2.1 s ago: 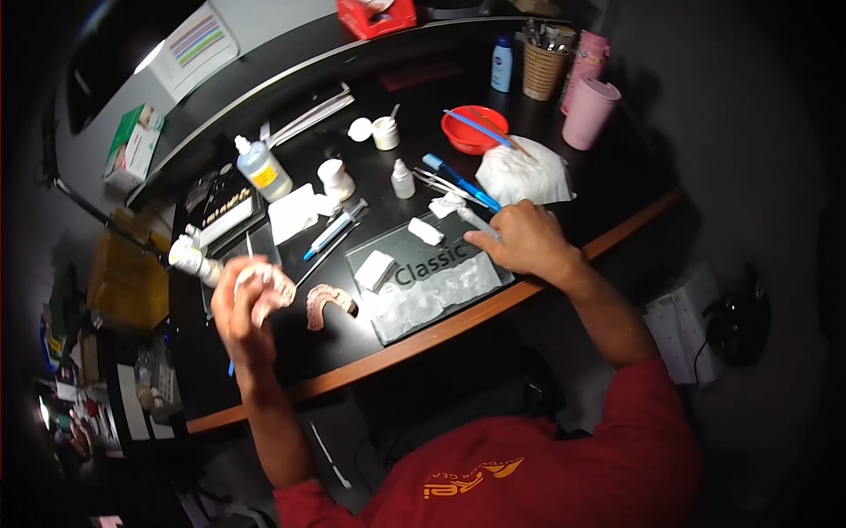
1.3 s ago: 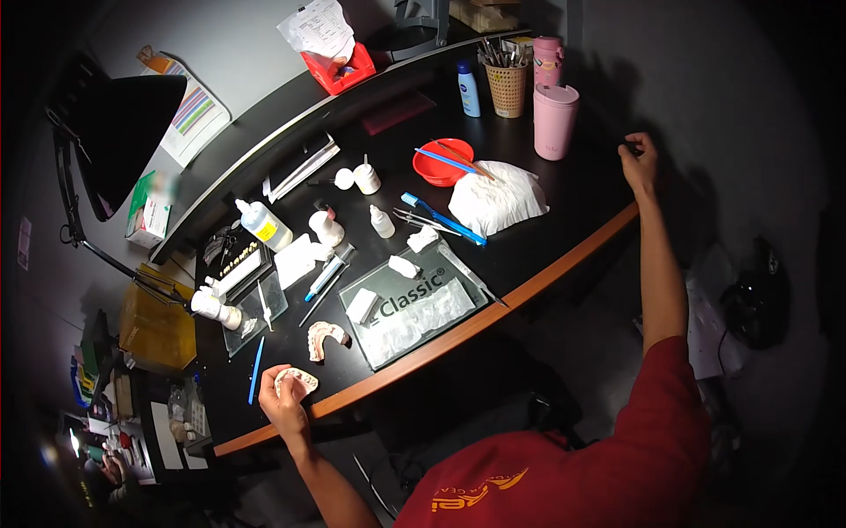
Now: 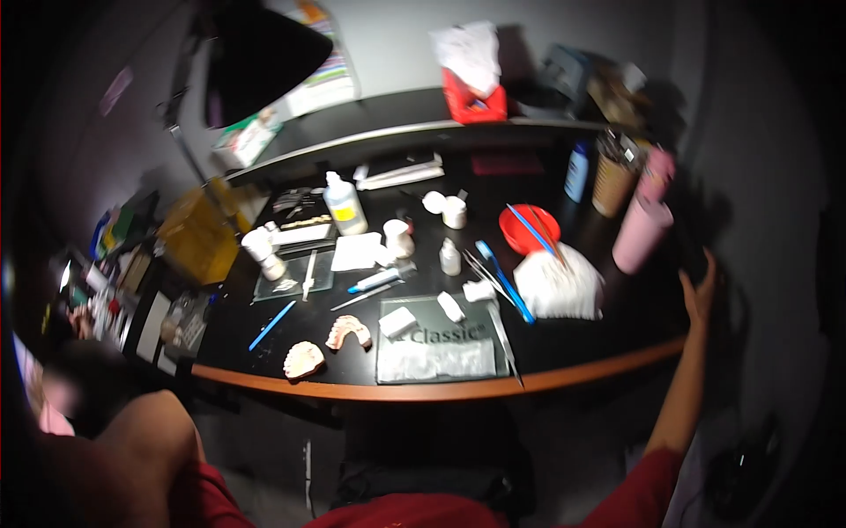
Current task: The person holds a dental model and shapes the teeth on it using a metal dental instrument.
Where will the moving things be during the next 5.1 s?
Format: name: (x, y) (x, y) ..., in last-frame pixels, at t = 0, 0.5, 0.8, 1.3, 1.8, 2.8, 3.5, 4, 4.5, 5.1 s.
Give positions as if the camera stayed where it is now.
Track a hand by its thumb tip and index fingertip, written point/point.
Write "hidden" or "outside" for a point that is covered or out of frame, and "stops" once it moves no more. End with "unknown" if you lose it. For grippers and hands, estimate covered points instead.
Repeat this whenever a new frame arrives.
right hand: (686, 273)/(706, 248) (690, 282)/(696, 233) (689, 284)/(694, 240) (688, 284)/(693, 241) (688, 281)/(692, 233) (689, 278)/(694, 224) (698, 257)/(708, 218) (595, 264)/(589, 257) (514, 352)/(511, 333) (504, 343)/(507, 332)

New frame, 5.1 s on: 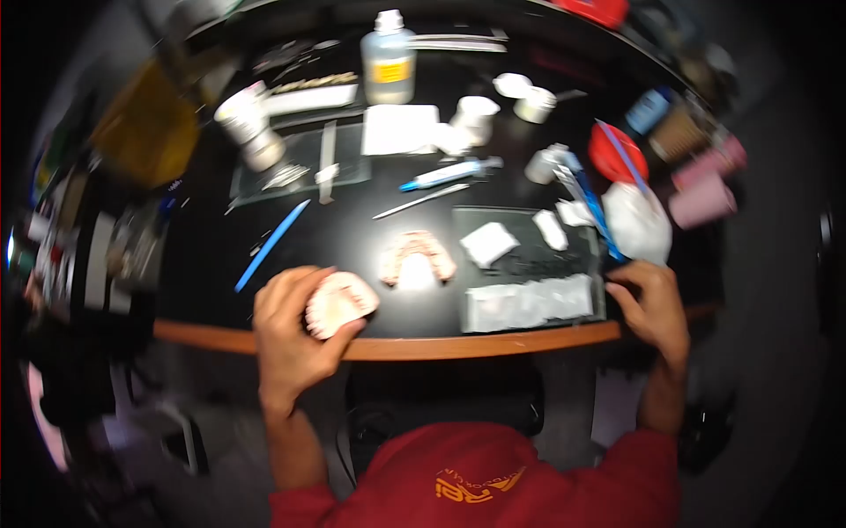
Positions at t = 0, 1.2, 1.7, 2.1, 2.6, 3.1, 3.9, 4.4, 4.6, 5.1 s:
full-palate plaster dental model: (341, 304) (456, 169) (433, 150) (449, 148) (460, 138) (450, 180) (476, 218) stops
flat-handled metal scalpel: (603, 280) (657, 201) (601, 179) (598, 185) (592, 194) (585, 205) (574, 254) stops
left hand: (357, 324)/(331, 276) (468, 191)/(449, 134) (457, 173)/(430, 120) (466, 172)/(432, 124) (482, 166)/(467, 170) (484, 198)/(464, 156) (504, 238)/(491, 193) (510, 242)/(491, 194) (522, 248)/(492, 188) (526, 248)/(489, 193)
right hand: (614, 288)/(615, 276) (645, 230)/(643, 221) (591, 172)/(568, 142) (583, 169)/(578, 142) (565, 157)/(559, 140) (544, 198)/(544, 177) (513, 228)/(531, 224) stops

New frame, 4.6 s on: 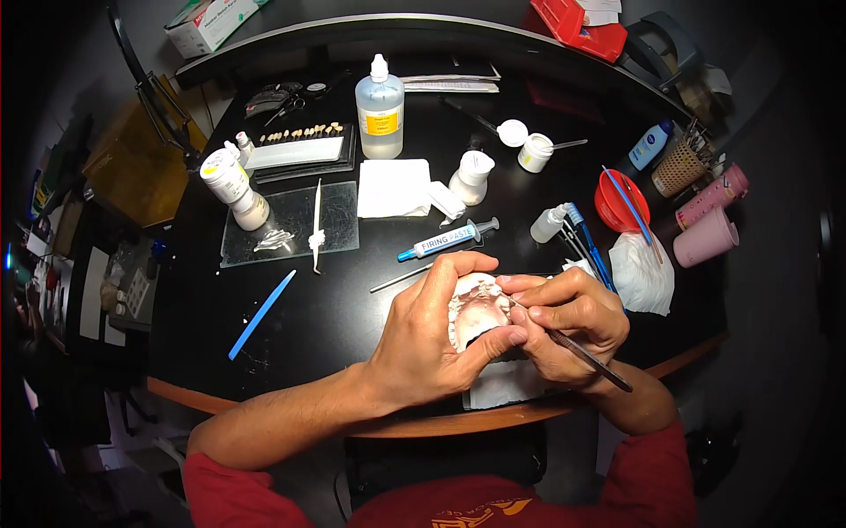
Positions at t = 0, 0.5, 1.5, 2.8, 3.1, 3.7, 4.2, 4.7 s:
left hand: (522, 337)/(491, 271) (526, 339)/(488, 277) (529, 350)/(485, 280) (526, 354)/(487, 278) (529, 360)/(488, 288) (525, 345)/(487, 283) (530, 350)/(490, 288) (528, 355)/(490, 281)

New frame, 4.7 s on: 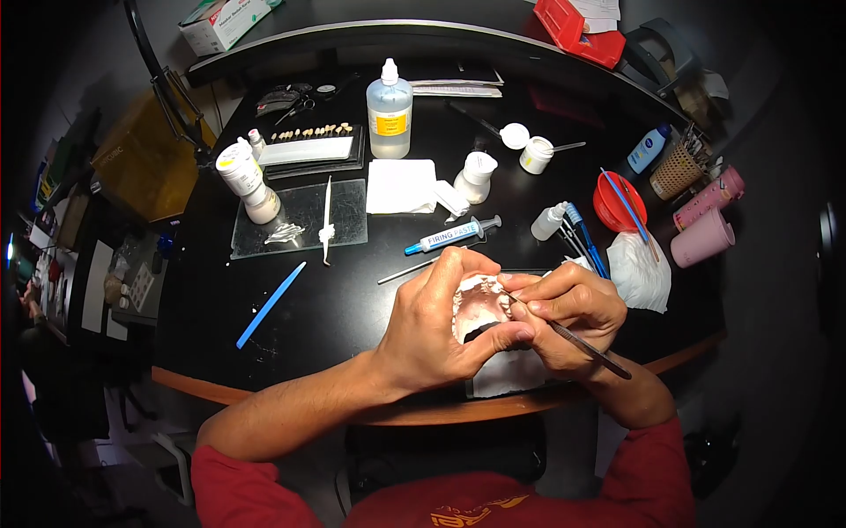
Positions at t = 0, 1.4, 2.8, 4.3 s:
flat-handled metal scalpel: (572, 338) (577, 331) (579, 333) (579, 310)
left hand: (529, 340)/(493, 269) (533, 345)/(495, 274) (525, 340)/(497, 293) (503, 325)/(488, 271)
right hand: (512, 316)/(534, 317) (516, 309)/(538, 314) (521, 315)/(537, 320) (529, 297)/(545, 302)

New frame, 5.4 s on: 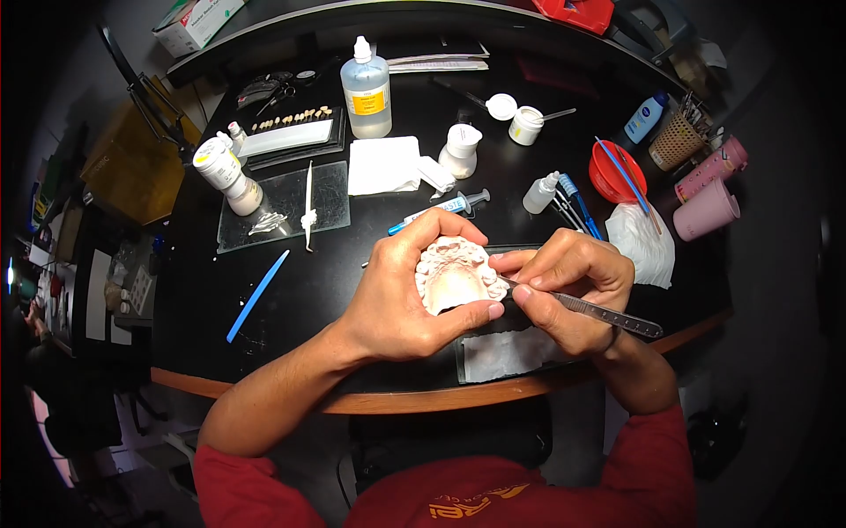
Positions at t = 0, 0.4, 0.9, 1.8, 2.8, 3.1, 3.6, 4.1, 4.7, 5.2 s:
full-palate plaster dental model: (457, 276) (458, 275) (460, 278) (464, 293) (470, 300) (467, 284) (465, 272) (459, 275) (451, 272) (452, 275)
flat-handled metal scalpel: (583, 308) (584, 306) (571, 313) (580, 302) (573, 300) (579, 297) (578, 298) (572, 307) (567, 305) (563, 298)
left hand: (495, 313)/(478, 246) (491, 311)/(477, 248) (494, 312)/(482, 252) (498, 339)/(485, 273) (494, 344)/(481, 270) (494, 311)/(486, 253) (475, 268)/(473, 235) (466, 270)/(468, 243) (489, 293)/(467, 248) (490, 292)/(465, 251)
right hand: (521, 288)/(538, 293) (518, 285)/(534, 289) (511, 289)/(530, 287) (516, 286)/(530, 287) (505, 285)/(517, 282) (506, 279)/(518, 273) (512, 276)/(521, 270) (507, 280)/(520, 278) (502, 288)/(511, 285) (505, 285)/(511, 285)

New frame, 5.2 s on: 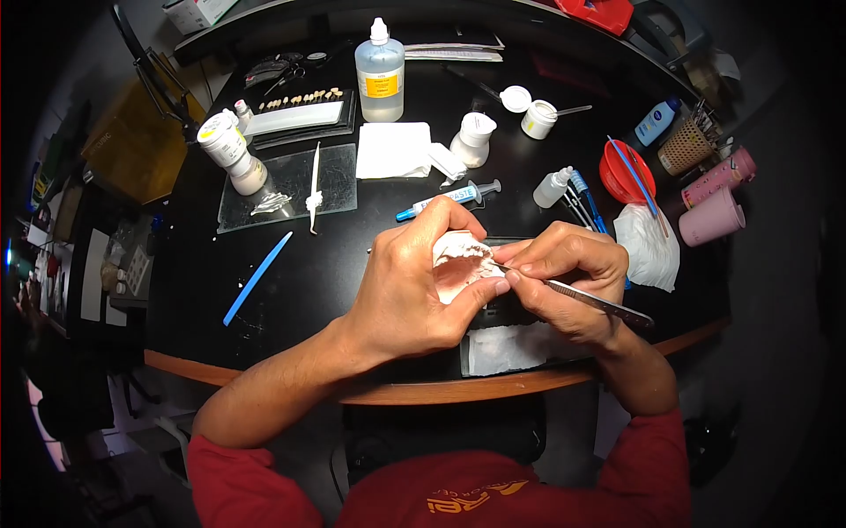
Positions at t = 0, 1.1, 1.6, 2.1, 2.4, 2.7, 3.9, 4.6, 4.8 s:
full-palate plaster dental model: (464, 264) (467, 274) (467, 269) (472, 274) (475, 278) (472, 276) (465, 277) (463, 269) (465, 268)
flat-handled metal scalpel: (576, 293) (587, 291) (581, 297) (580, 304) (585, 309) (589, 312) (586, 308) (583, 301) (588, 299)
left hand: (502, 283)/(479, 240) (508, 297)/(482, 252) (503, 291)/(477, 246) (507, 299)/(484, 259) (512, 303)/(489, 259) (510, 298)/(487, 254) (511, 303)/(482, 248) (512, 299)/(479, 242) (507, 301)/(480, 241)
right hand: (518, 277)/(524, 277) (522, 286)/(536, 293) (519, 280)/(528, 286) (519, 290)/(529, 291) (522, 293)/(536, 296) (524, 292)/(541, 295) (524, 288)/(537, 288) stops

